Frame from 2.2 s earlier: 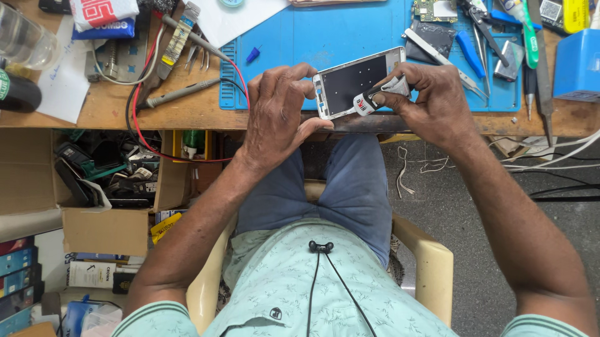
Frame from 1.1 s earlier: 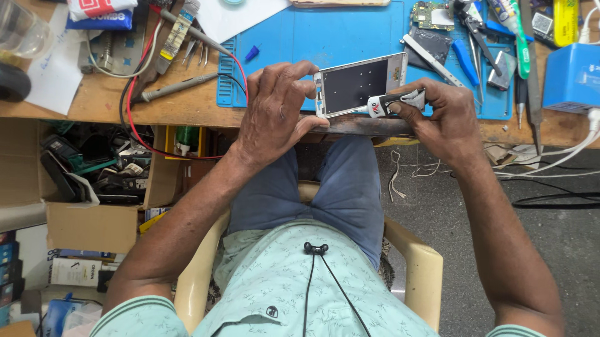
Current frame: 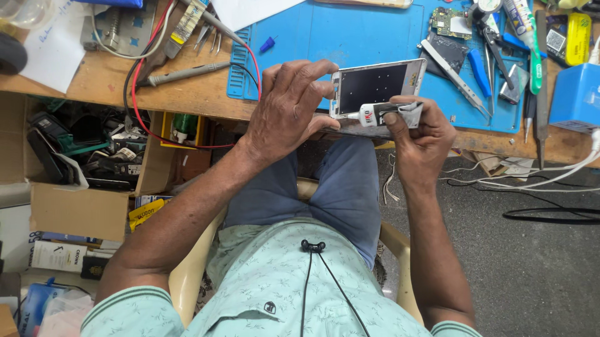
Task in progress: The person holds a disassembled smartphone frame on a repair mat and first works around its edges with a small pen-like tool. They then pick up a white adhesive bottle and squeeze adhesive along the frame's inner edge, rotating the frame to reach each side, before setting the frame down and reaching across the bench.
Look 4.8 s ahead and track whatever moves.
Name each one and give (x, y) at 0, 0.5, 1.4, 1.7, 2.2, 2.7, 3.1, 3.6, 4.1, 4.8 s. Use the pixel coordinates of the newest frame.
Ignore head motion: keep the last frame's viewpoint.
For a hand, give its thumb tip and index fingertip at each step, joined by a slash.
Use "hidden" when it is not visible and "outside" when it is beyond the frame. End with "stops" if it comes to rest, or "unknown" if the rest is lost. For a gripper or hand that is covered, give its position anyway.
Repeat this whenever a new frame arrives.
white and black adhesive tube: (384, 114) (376, 114) (373, 113) (373, 113) (375, 113) (377, 112) (379, 112) (383, 110) (387, 110) (396, 110)
right hand: (387, 113)/(396, 104) (378, 112)/(386, 105) (374, 110)/(383, 105) (375, 110)/(383, 104) (377, 109)/(386, 106) (379, 109)/(387, 105) (381, 108)/(389, 105) (383, 107)/(392, 105) (388, 107)/(397, 104) (397, 106)/(405, 104)

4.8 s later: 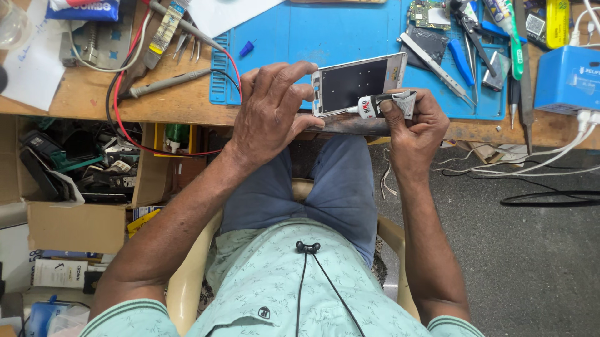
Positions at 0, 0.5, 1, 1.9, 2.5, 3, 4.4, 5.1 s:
white and black adhesive tube: (382, 105) (382, 105) (384, 105) (389, 100) (391, 100) (393, 100) (402, 97) (407, 96)
right hand: (383, 101)/(391, 99) (383, 102)/(391, 99) (387, 101)/(394, 99) (388, 97)/(397, 97) (391, 95)/(401, 99) (394, 93)/(403, 100) (401, 90)/(412, 99) (405, 89)/(416, 99)

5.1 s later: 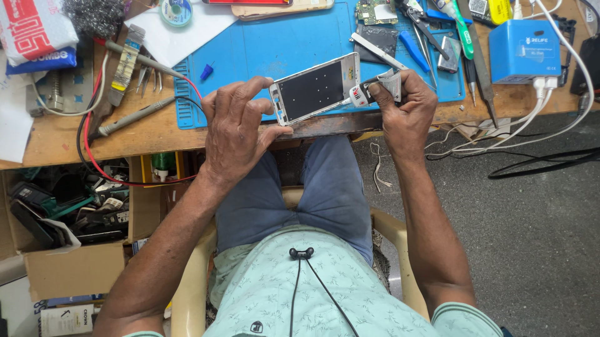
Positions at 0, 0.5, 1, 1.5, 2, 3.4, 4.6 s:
white and black adhesive tube: (372, 91) (375, 90) (378, 88) (383, 87) (384, 83) (381, 95) (391, 119)
right hand: (369, 85)/(382, 92) (371, 83)/(385, 90) (377, 82)/(388, 88) (381, 81)/(393, 87) (376, 81)/(387, 79) (381, 94)/(390, 91) (414, 121)/(390, 104)

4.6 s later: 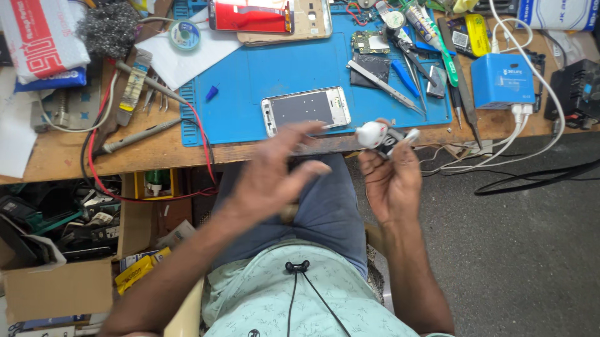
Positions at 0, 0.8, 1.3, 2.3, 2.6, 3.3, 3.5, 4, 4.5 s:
white and black adhesive tube: (384, 139) (320, 160) (316, 157) (341, 155) (390, 117) (393, 107) (389, 105) (372, 102) (369, 102)
left hand: (320, 167)/(313, 122) (323, 185)/(313, 152) (317, 176)/(311, 145) (332, 169)/(335, 128) (295, 149)/(273, 86) (280, 143)/(263, 86) (283, 145)/(264, 86) (285, 149)/(263, 90) (286, 149)/(265, 91)
right hand: (406, 141)/(383, 125) (333, 152)/(332, 133) (334, 156)/(328, 138) (353, 174)/(348, 138) (401, 131)/(402, 106) (391, 109)/(396, 97) (387, 107)/(391, 94) (366, 104)/(374, 90) (361, 104)/(367, 90)

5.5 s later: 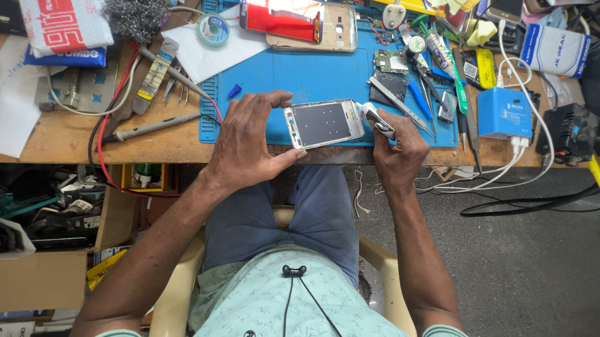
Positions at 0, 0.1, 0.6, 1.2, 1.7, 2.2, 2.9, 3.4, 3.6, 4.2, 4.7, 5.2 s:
white and black adhesive tube: (378, 120) (377, 121) (375, 121) (376, 124) (375, 126) (377, 128) (381, 131) (384, 133) (385, 134) (385, 136) (388, 141) (390, 144)
left hand: (301, 155)/(288, 97) (302, 154)/(289, 97) (307, 152)/(290, 100) (307, 152)/(290, 100) (308, 152)/(290, 100) (310, 151)/(291, 99) (311, 150)/(293, 98) (312, 149)/(294, 98) (311, 149)/(294, 97) (312, 150)/(296, 99) (313, 156)/(302, 108) (312, 156)/(302, 112)
right hand: (373, 122)/(380, 109) (373, 122)/(379, 110) (377, 126)/(378, 113) (376, 128)/(378, 116) (377, 129)/(378, 118) (378, 131)/(379, 121) (382, 135)/(382, 125) (382, 136)/(385, 126) (383, 136)/(386, 127) (381, 137)/(388, 131) (384, 142)/(390, 135) (384, 144)/(391, 138)

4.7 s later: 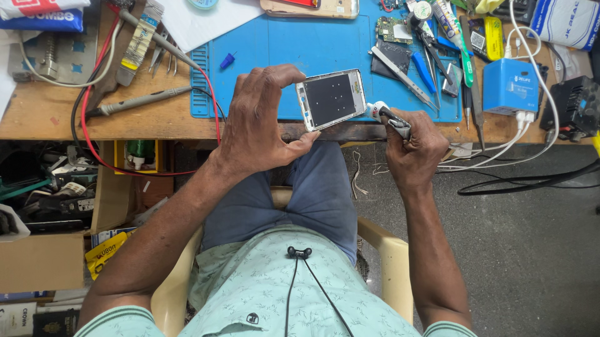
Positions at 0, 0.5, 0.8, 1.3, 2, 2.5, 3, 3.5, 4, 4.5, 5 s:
white and black adhesive tube: (389, 117) (391, 121) (392, 121) (399, 131) (355, 153) (337, 171) (347, 107) (336, 118) stops
left hand: (311, 133)/(300, 79) (310, 133)/(300, 83) (311, 135)/(302, 86) (297, 128)/(289, 71) (341, 189)/(336, 139) (341, 192)/(340, 158) (299, 134)/(275, 56) (299, 131)/(277, 58) stops
right hand: (385, 118)/(392, 111) (385, 120)/(393, 114) (386, 121)/(395, 114) (396, 130)/(404, 124) (380, 150)/(360, 142) (353, 169)/(341, 156) (345, 109)/(351, 96) (330, 119)/(337, 106) (327, 117)/(334, 106) (326, 119)/(334, 108) (330, 121)/(337, 110)

